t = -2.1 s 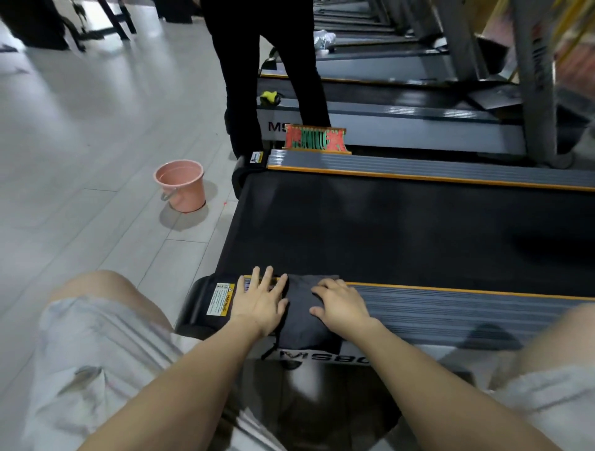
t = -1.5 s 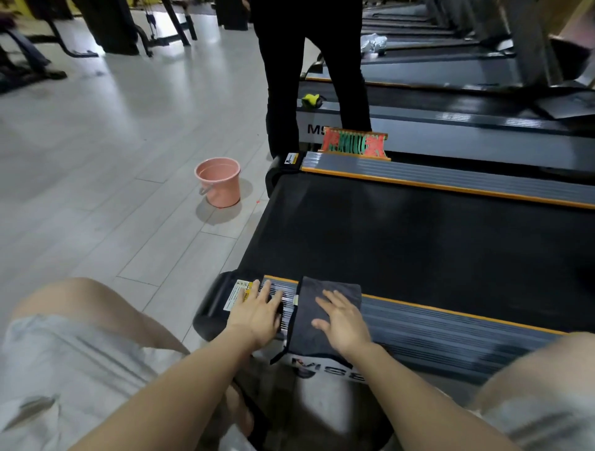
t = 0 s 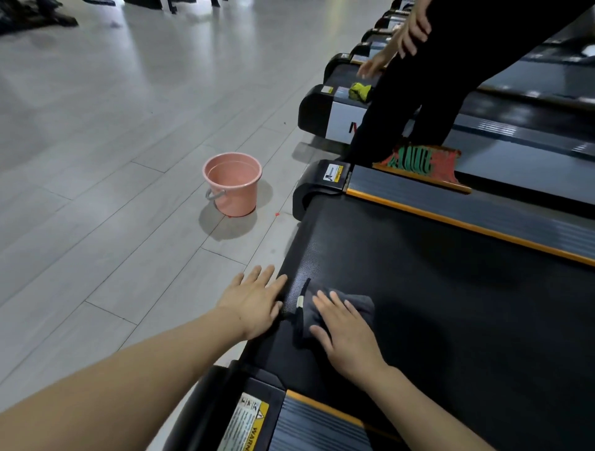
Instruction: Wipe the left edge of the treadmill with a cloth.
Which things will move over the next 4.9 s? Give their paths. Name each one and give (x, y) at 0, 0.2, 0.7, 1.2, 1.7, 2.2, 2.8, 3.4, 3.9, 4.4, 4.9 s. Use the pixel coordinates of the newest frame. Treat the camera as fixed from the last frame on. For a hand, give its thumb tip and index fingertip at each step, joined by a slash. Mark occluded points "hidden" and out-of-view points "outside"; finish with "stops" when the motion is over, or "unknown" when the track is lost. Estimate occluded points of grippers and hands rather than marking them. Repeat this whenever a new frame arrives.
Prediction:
dark gray cleaning cloth: (337, 316) (335, 303) (334, 225) (332, 205) (324, 201) (316, 202) (309, 212) (303, 231) (291, 258) (289, 276) (315, 343)
left hand: (280, 299)/(284, 271) (282, 301)/(287, 274) (286, 277)/(286, 253) (285, 271)/(285, 248) (279, 267)/(283, 246) (270, 272)/(273, 251) (250, 278)/(258, 257) (245, 280)/(249, 254) (222, 312)/(229, 284) (223, 308)/(228, 278) (241, 306)/(248, 277)
right hand: (314, 324)/(315, 296) (320, 307)/(316, 290) (318, 227)/(325, 219) (316, 205)/(319, 199) (309, 202)/(311, 202) (302, 203)/(304, 203) (293, 218)/(298, 218) (289, 238)/(292, 237) (273, 264)/(279, 266) (276, 283)/(278, 275) (314, 366)/(298, 341)

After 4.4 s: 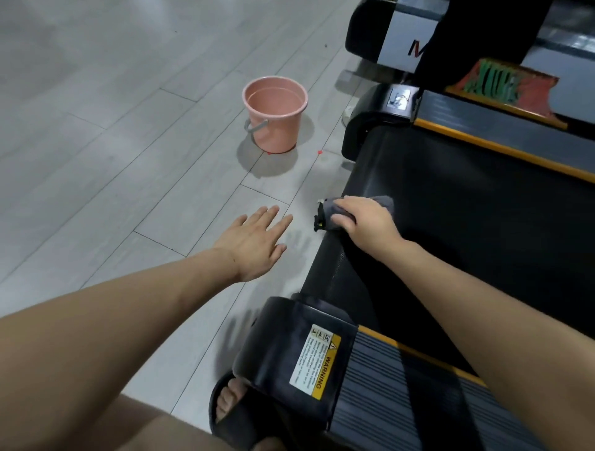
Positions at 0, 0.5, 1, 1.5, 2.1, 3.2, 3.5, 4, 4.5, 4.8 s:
dark gray cleaning cloth: (354, 212) (385, 282) (401, 228) (422, 157) (467, 163) (531, 176) (432, 145) (506, 172) (532, 185) (431, 155)
left hand: (285, 241)/(288, 211) (306, 240)/(310, 210) (320, 232)/(323, 203) (366, 197)/(369, 174) (398, 177)/(390, 168) (403, 177)/(392, 167) (399, 177)/(390, 166) (398, 185)/(396, 168) stops
right hand: (338, 220)/(339, 211) (383, 305)/(367, 280) (378, 248)/(382, 222) (401, 158)/(406, 145) (450, 151)/(454, 149) (513, 169)/(513, 168) (418, 142)/(419, 137) (485, 164)/(486, 163) (517, 182)/(515, 180) (415, 154)/(416, 152)

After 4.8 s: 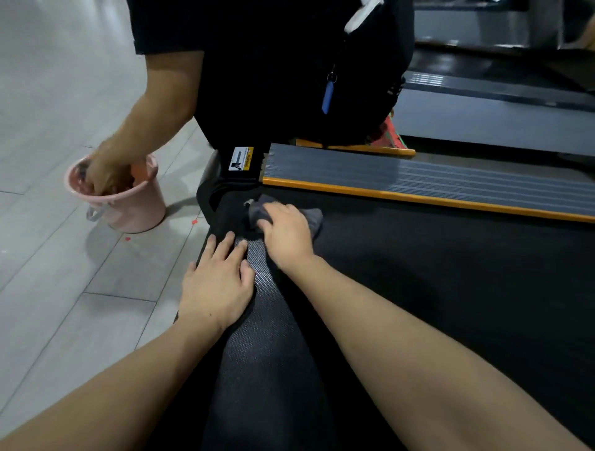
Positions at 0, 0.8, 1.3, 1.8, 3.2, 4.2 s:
dark gray cleaning cloth: (284, 218) (306, 235) (281, 236) (343, 248) (336, 280) (296, 313)
left hand: (244, 263)/(244, 243) (234, 267)/(227, 257) (239, 267)/(230, 259) (235, 280)/(231, 259) (197, 372)/(207, 332) (200, 394)/(201, 334)
right hand: (265, 222)/(268, 217) (292, 245)/(291, 229) (260, 248)/(263, 241) (315, 252)/(322, 246) (307, 283)/(314, 277) (269, 330)/(270, 298)

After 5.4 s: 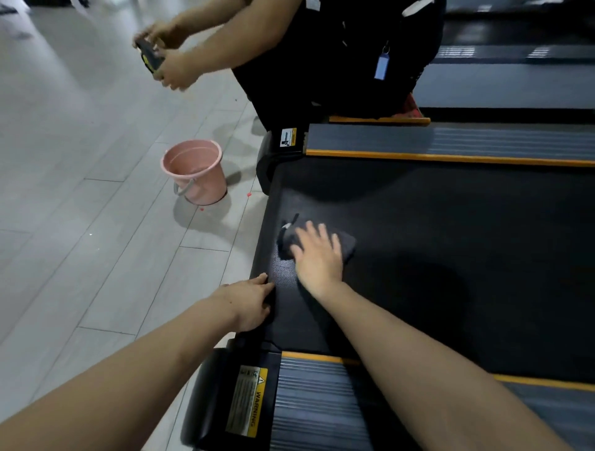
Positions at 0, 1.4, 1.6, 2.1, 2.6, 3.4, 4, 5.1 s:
dark gray cleaning cloth: (316, 242) (351, 257) (314, 265) (416, 283) (395, 289) (345, 305) (335, 310) (437, 313)
left hand: (268, 303)/(274, 278) (270, 320)/(272, 280) (269, 321)/(271, 281) (266, 319)/(271, 282) (273, 320)/(276, 289) (246, 323)/(248, 305) (241, 324)/(253, 305) (335, 314)/(343, 297)
right hand: (297, 247)/(301, 230) (322, 261)/(332, 244) (297, 279)/(293, 259) (391, 287)/(390, 273) (381, 303)/(371, 283) (351, 324)/(324, 312) (341, 329)/(319, 322) (430, 329)/(409, 310)

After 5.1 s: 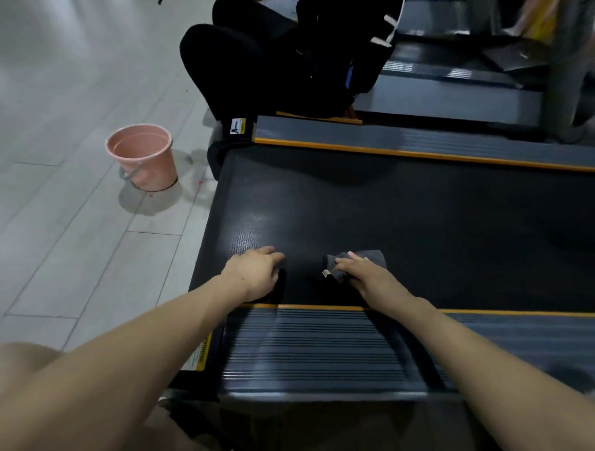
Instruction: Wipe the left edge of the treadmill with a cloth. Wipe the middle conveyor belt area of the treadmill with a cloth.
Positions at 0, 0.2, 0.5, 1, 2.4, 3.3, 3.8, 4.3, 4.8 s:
dark gray cleaning cloth: (356, 265) (355, 259) (378, 247) (390, 222) (353, 166) (349, 167) (376, 172) (393, 173) (355, 167)
left hand: (275, 269)/(283, 258) (289, 259)/(294, 246) (323, 252)/(325, 235) (342, 231)/(337, 215) (320, 192)/(313, 172) (320, 191)/(313, 172) (320, 191)/(313, 171) (324, 190)/(316, 170) (336, 206)/(322, 175)
right hand: (351, 278)/(335, 265) (351, 272)/(337, 259) (373, 256)/(364, 242) (382, 228)/(374, 214) (339, 164)/(340, 157) (342, 164)/(336, 154) (359, 169)/(365, 153) (381, 168)/(381, 156) (346, 169)/(342, 150)

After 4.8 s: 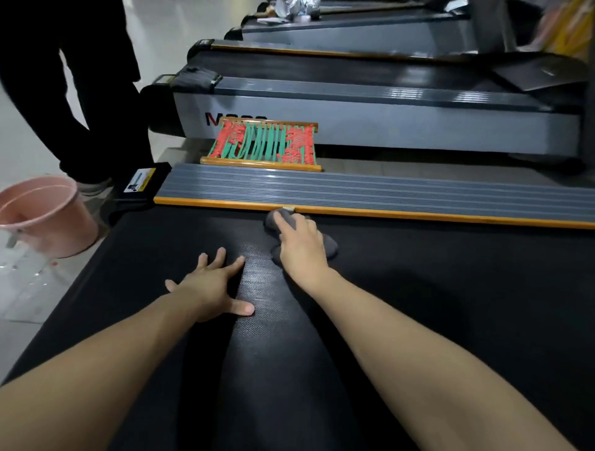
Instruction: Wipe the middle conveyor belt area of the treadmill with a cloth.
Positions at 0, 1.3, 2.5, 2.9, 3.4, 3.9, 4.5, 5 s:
dark gray cleaning cloth: (299, 238) (292, 247) (357, 271) (412, 289) (297, 284) (341, 294) (405, 309) (389, 311)
left hand: (256, 311)/(245, 254) (256, 309)/(244, 253) (258, 307)/(243, 255) (249, 357)/(235, 293) stops
right hand: (286, 241)/(279, 214) (276, 247)/(276, 220) (331, 270)/(344, 246) (391, 283)/(395, 259) (285, 296)/(280, 264) (320, 298)/(324, 274) (383, 308)/(393, 282) (378, 315)/(372, 286)

